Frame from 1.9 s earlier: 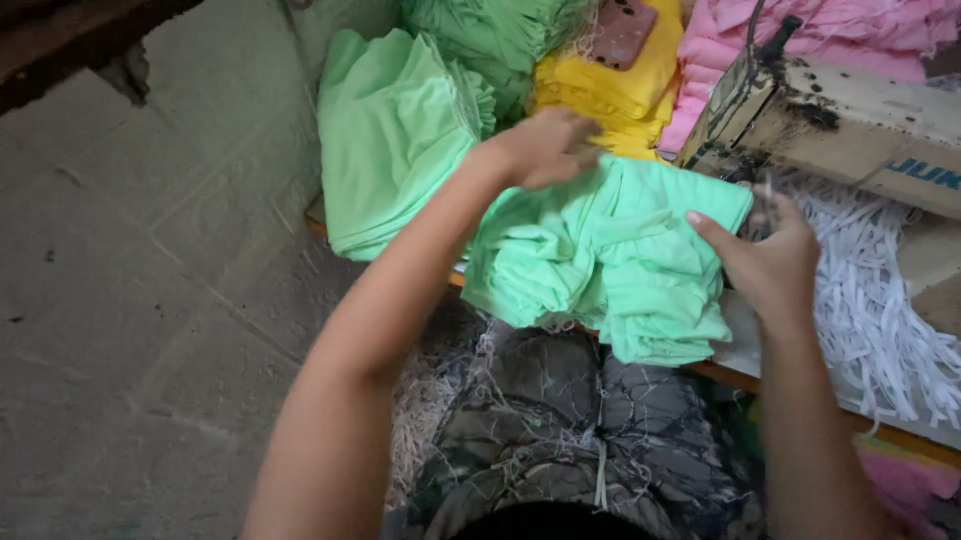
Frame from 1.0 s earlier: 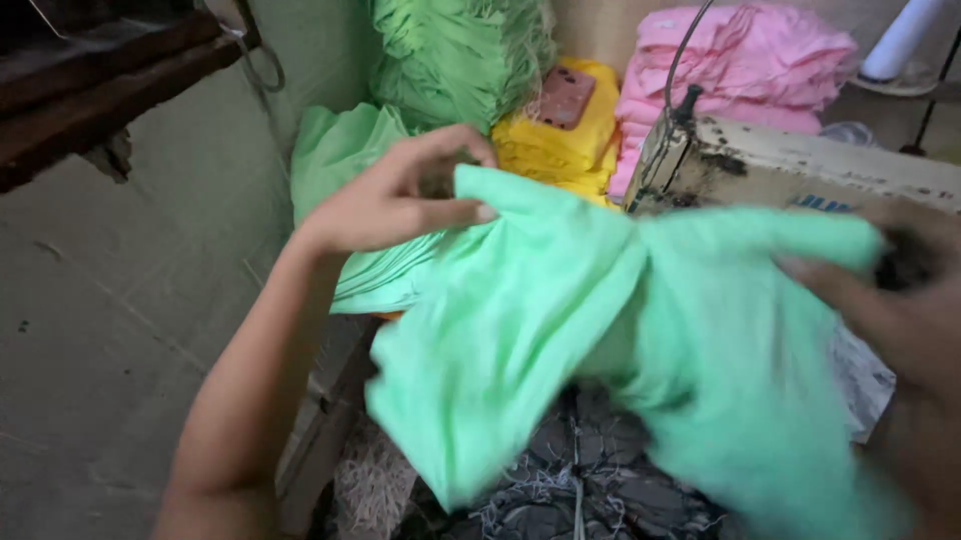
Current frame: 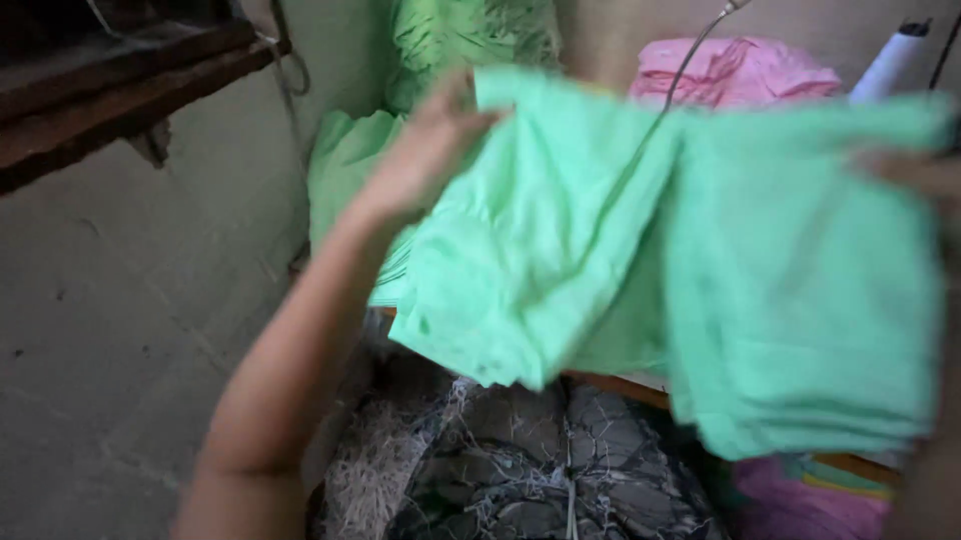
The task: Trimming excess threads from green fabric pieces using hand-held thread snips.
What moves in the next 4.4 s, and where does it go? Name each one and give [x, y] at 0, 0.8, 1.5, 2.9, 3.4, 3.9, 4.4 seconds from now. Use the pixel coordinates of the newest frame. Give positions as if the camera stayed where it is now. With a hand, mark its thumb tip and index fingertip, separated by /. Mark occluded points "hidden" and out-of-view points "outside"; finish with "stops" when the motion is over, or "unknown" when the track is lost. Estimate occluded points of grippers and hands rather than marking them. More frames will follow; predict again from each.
bundle of green cuffed garments: [661, 255] [577, 297] [577, 297] [589, 297] [545, 212] [496, 119] [386, 200]
dark thread snips: hidden hidden [520, 427] [771, 371] [719, 378] [719, 357] [663, 334]
left hand: [512, 188]/[497, 198] [494, 368]/[482, 359] [480, 416]/[469, 442] [591, 248]/[606, 235] unknown
right hand: [807, 182]/[813, 178] [661, 358]/[651, 368] [499, 393]/[493, 419] [775, 332]/[749, 357] [736, 313]/[719, 326] [726, 315]/[703, 343] [656, 293]/[647, 320]

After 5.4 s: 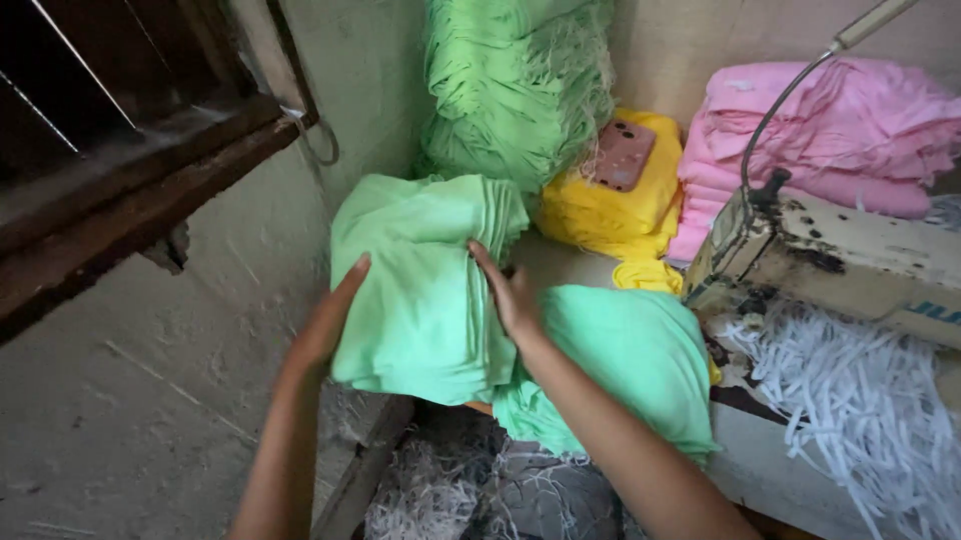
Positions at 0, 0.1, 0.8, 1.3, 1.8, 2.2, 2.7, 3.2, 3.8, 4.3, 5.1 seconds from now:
bundle of green cuffed garments: [423, 278] [426, 268] [407, 249] [417, 239] [413, 222] [408, 233] stops
bundle of green fabric with loose threads: [616, 364] [616, 364] [616, 364] [616, 364] [616, 364] [616, 364] [616, 364] [616, 364] [616, 364] [599, 379] [608, 413]
dark thread snips: [508, 274] [521, 277] [630, 299] [596, 337] [500, 327] [595, 429] [537, 323] [515, 317] [561, 299] [608, 280] [664, 333]
stack of folded green garments: [428, 382] [415, 356] [439, 326] [439, 326] [414, 307] [403, 323] stops
left hand: [391, 240]/[376, 262] [389, 234]/[355, 243] [490, 206]/[455, 185] [497, 328]/[519, 287] [429, 341]/[470, 286] [547, 454]/[565, 405] [536, 230]/[535, 279] [599, 230]/[591, 267] [639, 248]/[625, 282] [490, 508]/[494, 485] [578, 349]/[571, 334]
right hand: [456, 247]/[484, 263] [471, 245]/[470, 270] [597, 316]/[614, 310] [568, 352]/[586, 352] [481, 356]/[488, 356] [554, 489]/[561, 483] [528, 331]/[552, 324] [512, 328]/[529, 324] [507, 317]/[523, 320] [573, 284]/[606, 270] [640, 397]/[649, 344]

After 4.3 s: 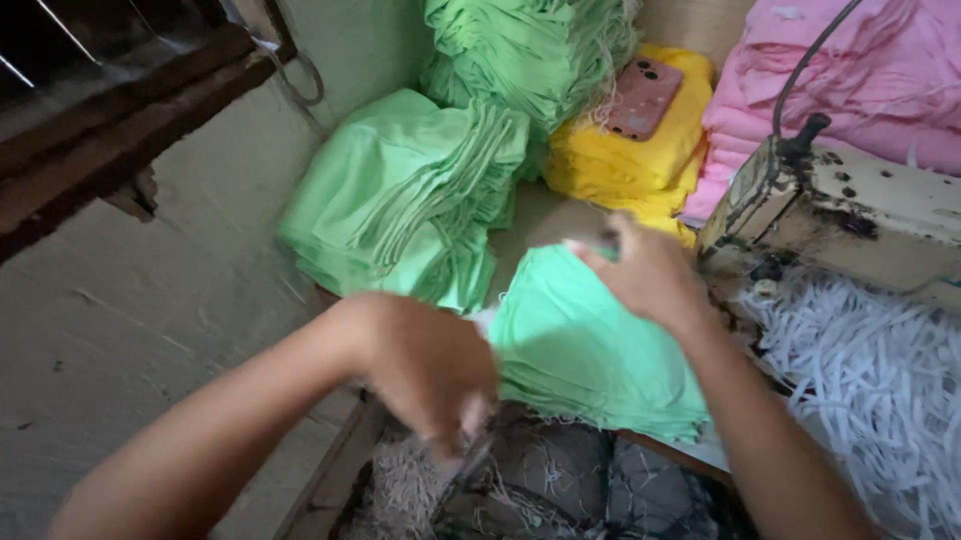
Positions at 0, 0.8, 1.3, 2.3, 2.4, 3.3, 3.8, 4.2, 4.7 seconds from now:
bundle of green fabric with loose threads: [593, 342] [599, 388] [678, 453] outside outside outside [658, 413] [663, 385] [669, 412]
dark thread snips: [607, 240] [661, 298] [862, 390] outside outside outside [794, 348] [798, 339] [730, 414]
left hand: [456, 470]/[467, 445] [568, 312]/[563, 295] [553, 356]/[557, 335] outside [524, 505]/[568, 478] [571, 450]/[576, 435] [574, 300]/[572, 315] [541, 275]/[553, 304] [421, 491]/[429, 453]
right hand: [568, 243]/[607, 229] [630, 363]/[645, 309] [740, 404]/[853, 387] outside outside outside [743, 371]/[787, 366] [748, 353]/[796, 353] [740, 519]/outside

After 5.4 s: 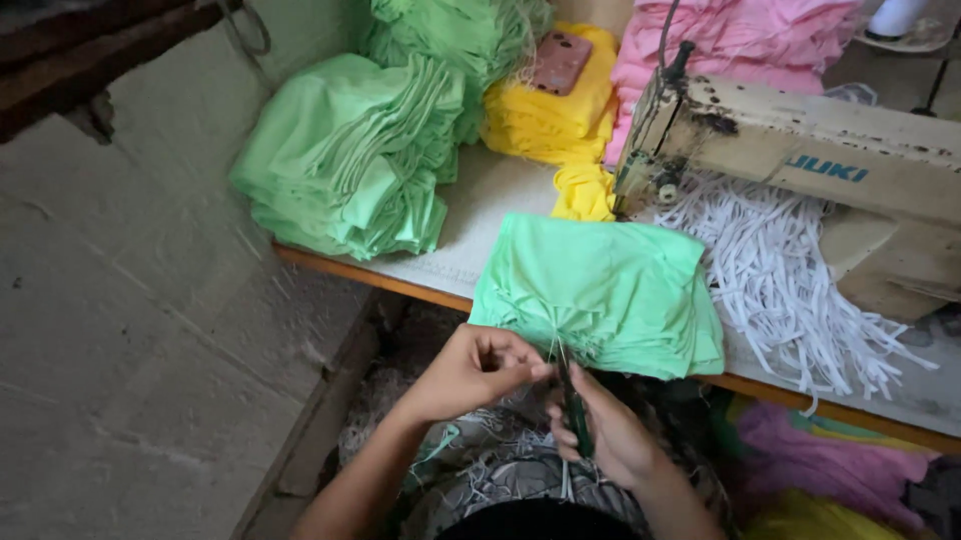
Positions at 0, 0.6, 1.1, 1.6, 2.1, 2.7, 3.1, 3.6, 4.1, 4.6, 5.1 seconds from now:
dark thread snips: [572, 402] [567, 380] [571, 382] [568, 383] [595, 398] [611, 397] [621, 402] [598, 401] [588, 401] [587, 392] [589, 394]
left hand: [547, 369]/[545, 377] [538, 372]/[533, 380] [537, 374]/[535, 378] [544, 379]/[541, 386] [561, 376]/[560, 368] [568, 349]/[560, 362] [591, 347]/[606, 363] [571, 370]/[575, 390] [561, 368]/[559, 388] [566, 376]/[559, 401] [565, 378]/[561, 403]
right hand: [573, 368]/[551, 390] [570, 352]/[540, 393] [576, 351]/[544, 392] [570, 354]/[536, 389] [600, 372]/[576, 413] [621, 373]/[588, 403] [634, 378]/[605, 412] [602, 379]/[579, 414] [592, 377]/[575, 417] [585, 367]/[573, 407] [589, 367]/[579, 416]

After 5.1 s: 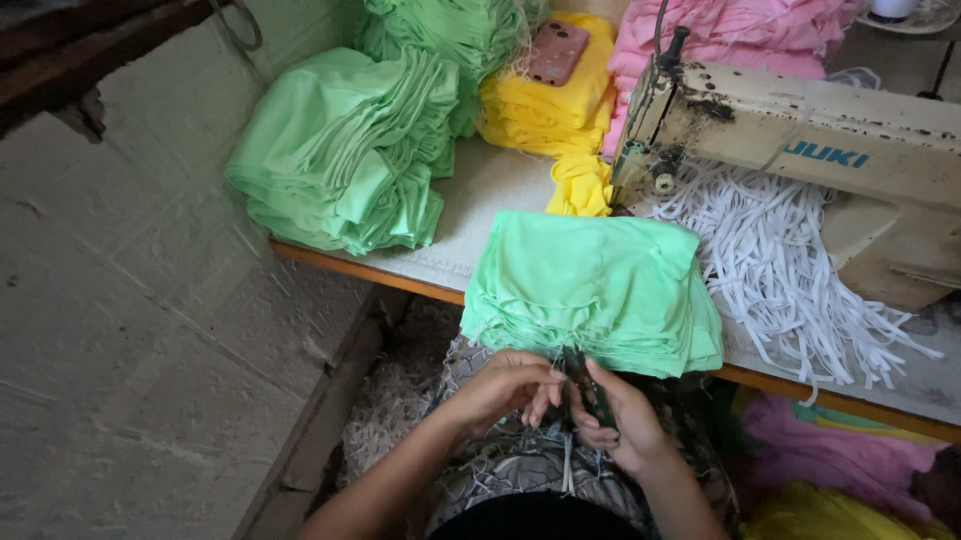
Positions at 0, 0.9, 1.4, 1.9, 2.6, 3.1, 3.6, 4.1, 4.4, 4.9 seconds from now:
dark thread snips: [589, 388] [606, 401] [638, 399] [600, 393] [633, 411] [596, 395] [616, 419] [595, 394] stops
left hand: [563, 374]/[559, 398] [576, 349]/[578, 340] [580, 350]/[578, 346] [579, 369]/[575, 370] [581, 358]/[580, 349] [571, 364]/[561, 378] [582, 355]/[582, 347] [570, 359]/[561, 370] [574, 364]/[566, 373] [574, 377]/[576, 381]
right hand: [588, 362]/[578, 411] [612, 374]/[596, 415] [649, 374]/[629, 416] [606, 365]/[588, 405] [638, 383]/[621, 425] [595, 365]/[580, 403] [619, 389]/[605, 429] [600, 372]/[588, 410] [593, 358]/[582, 394] [597, 363]/[588, 397]

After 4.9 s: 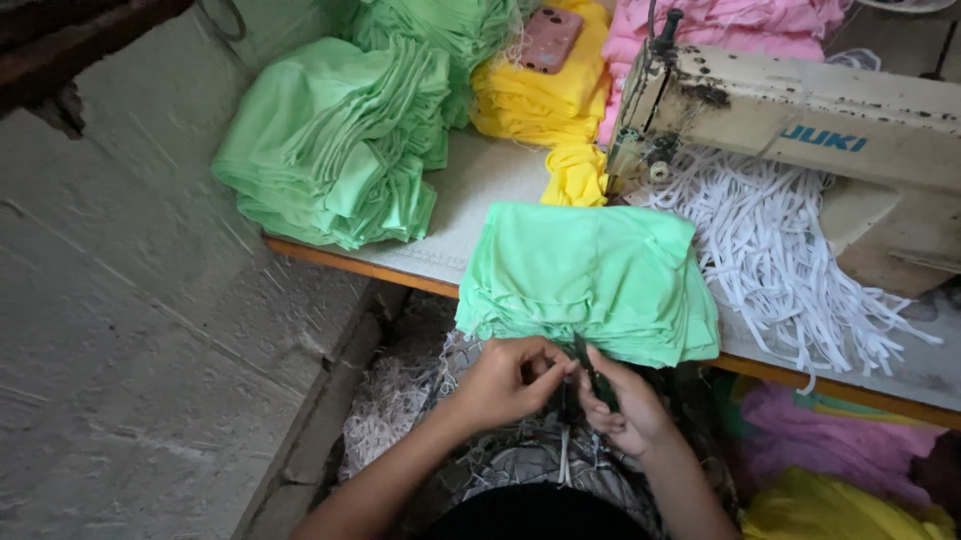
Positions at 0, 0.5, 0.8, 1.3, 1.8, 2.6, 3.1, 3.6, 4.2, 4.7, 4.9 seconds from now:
dark thread snips: [593, 375] [624, 384] [601, 397] [584, 392] [601, 401] [585, 388] [583, 383] [577, 391] [604, 406] [583, 394] [578, 392]
left hand: [568, 366]/[570, 369] [573, 352]/[575, 344] [547, 356]/[550, 348] [548, 376]/[546, 376] [567, 356]/[565, 367] [531, 353]/[524, 368] [548, 357]/[546, 351] [544, 438]/[533, 436] [540, 370]/[548, 399] [546, 398]/[544, 422] [549, 402]/[545, 426]
right hand: [592, 351]/[584, 386] [631, 357]/[612, 396] [601, 367]/[589, 408] [575, 364]/[571, 402] [604, 374]/[592, 413] [580, 359]/[572, 400] [576, 361]/[576, 397] [569, 369]/[564, 402] [599, 381]/[588, 414] [566, 363]/[557, 395] [564, 365]/[570, 403]

